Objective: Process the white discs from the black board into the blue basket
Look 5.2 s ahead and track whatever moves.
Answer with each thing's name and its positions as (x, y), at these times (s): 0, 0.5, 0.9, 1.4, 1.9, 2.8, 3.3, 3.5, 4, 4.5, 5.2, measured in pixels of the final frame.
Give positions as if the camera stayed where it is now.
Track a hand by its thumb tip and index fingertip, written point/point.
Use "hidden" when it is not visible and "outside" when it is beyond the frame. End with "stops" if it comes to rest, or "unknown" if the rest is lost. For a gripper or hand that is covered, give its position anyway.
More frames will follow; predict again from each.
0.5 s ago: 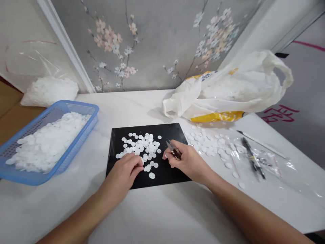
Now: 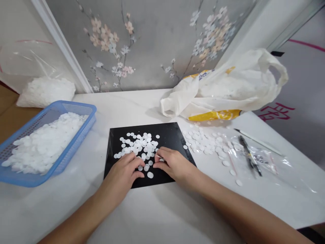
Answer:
small metal snips: (161, 159) (154, 160) (155, 168) (165, 156) (156, 169) (153, 161) (156, 156) (161, 160) (160, 155) (169, 143) (163, 157)
left hand: (141, 169)/(144, 170) (140, 166)/(140, 172) (141, 167)/(145, 171) (142, 163)/(140, 165) (129, 146)/(129, 159) (130, 157)/(132, 155) (140, 163)/(145, 159) (144, 169)/(147, 168) (143, 165)/(144, 162) (137, 157)/(140, 161) (142, 171)/(141, 174)
right hand: (155, 162)/(158, 164) (154, 162)/(152, 163) (155, 173)/(153, 172) (161, 167)/(159, 166) (150, 177)/(153, 176) (148, 168)/(148, 167) (153, 157)/(151, 158) (156, 164)/(157, 165) (150, 160)/(152, 162) (157, 147)/(159, 152) (156, 165)/(159, 162)

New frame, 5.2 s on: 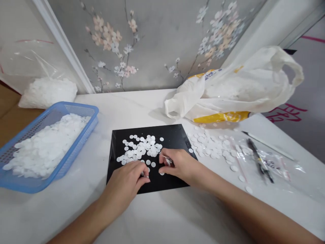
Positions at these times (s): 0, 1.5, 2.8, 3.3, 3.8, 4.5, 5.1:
small metal snips: (168, 161) (169, 150) (150, 158) (155, 152) (150, 165) (152, 160) (155, 150)
left hand: (146, 175)/(146, 179) (128, 156)/(129, 160) (134, 163)/(134, 166) (131, 156)/(127, 160) (136, 164)/(133, 167) (133, 166)/(133, 175) (126, 153)/(122, 158)
right hand: (161, 169)/(164, 167) (162, 154)/(165, 156) (148, 163)/(148, 166) (150, 161)/(148, 164) (147, 172)/(147, 173) (148, 163)/(149, 168) (150, 159)/(150, 159)

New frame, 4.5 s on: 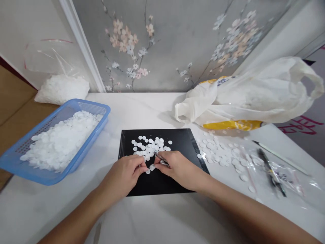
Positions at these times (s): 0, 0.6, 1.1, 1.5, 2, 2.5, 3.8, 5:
small metal snips: (162, 161) (165, 152) (161, 157) (161, 160) (127, 159) (148, 135) (194, 167) (159, 168)
handful of white discs: hidden (134, 159) (134, 156) (132, 163) (134, 173) hidden hidden hidden
left hand: (143, 165)/(143, 174) (137, 152)/(133, 157) (143, 154)/(143, 159) (134, 142)/(142, 151) (132, 143)/(142, 164) (104, 133)/(100, 153) (155, 166)/(151, 168) (156, 166)/(156, 167)
right hand: (158, 164)/(159, 168) (161, 160)/(161, 160) (155, 160)/(156, 163) (154, 164)/(155, 164) (135, 163)/(133, 169) (138, 149)/(139, 157) (209, 177)/(186, 155) (169, 172)/(158, 159)

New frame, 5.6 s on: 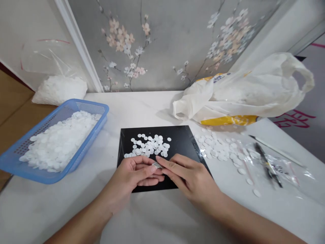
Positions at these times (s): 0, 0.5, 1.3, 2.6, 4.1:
small metal snips: (158, 166) (159, 166) (172, 147) (174, 156) (173, 156)
left hand: (158, 165)/(156, 166) (159, 165)/(157, 166) (126, 140)/(126, 149) (146, 161)/(147, 166) (136, 148)/(140, 151)
right hand: (168, 169)/(156, 158) (168, 170)/(156, 159) (177, 147)/(171, 150) (171, 156)/(167, 160) (168, 158)/(168, 162)

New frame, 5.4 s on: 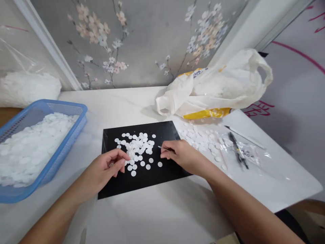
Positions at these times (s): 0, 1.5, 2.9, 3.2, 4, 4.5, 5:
small metal snips: (167, 149) (145, 167) (144, 171) (145, 173) (144, 173) (148, 156) (160, 157)
white disc: hidden (139, 169) (140, 173) (140, 176) (139, 176) (139, 175) hidden
left hand: (127, 160)/(129, 162) (142, 166)/(144, 169) (144, 172)/(145, 176) (143, 173)/(144, 177) (142, 174)/(144, 178) (142, 173)/(144, 176) (149, 201)/(156, 208)
right hand: (163, 154)/(165, 157) (151, 168)/(139, 154) (150, 176)/(140, 164) (150, 173)/(140, 166) (150, 175)/(140, 167) (155, 160)/(148, 156) (155, 157)/(154, 160)

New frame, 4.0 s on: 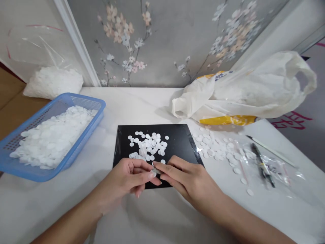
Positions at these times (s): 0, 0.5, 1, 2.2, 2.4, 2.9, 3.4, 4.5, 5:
small metal snips: (158, 171) (162, 155) (173, 157) (156, 166) (155, 167) (156, 167) (169, 151) (165, 156) (155, 164)
left hand: (157, 171)/(158, 176) (156, 171)/(156, 174) (161, 200)/(168, 208) (156, 166)/(155, 170) (157, 166)/(156, 172) (158, 166)/(157, 172) (124, 137)/(125, 145) (133, 148)/(133, 147) (132, 150)/(133, 154)
right hand: (164, 174)/(153, 165) (170, 159)/(161, 155) (168, 157)/(166, 160) (163, 168)/(151, 158) (162, 169)/(151, 158) (162, 168)/(150, 160) (170, 149)/(166, 155) (163, 157)/(159, 158) (151, 164)/(152, 164)

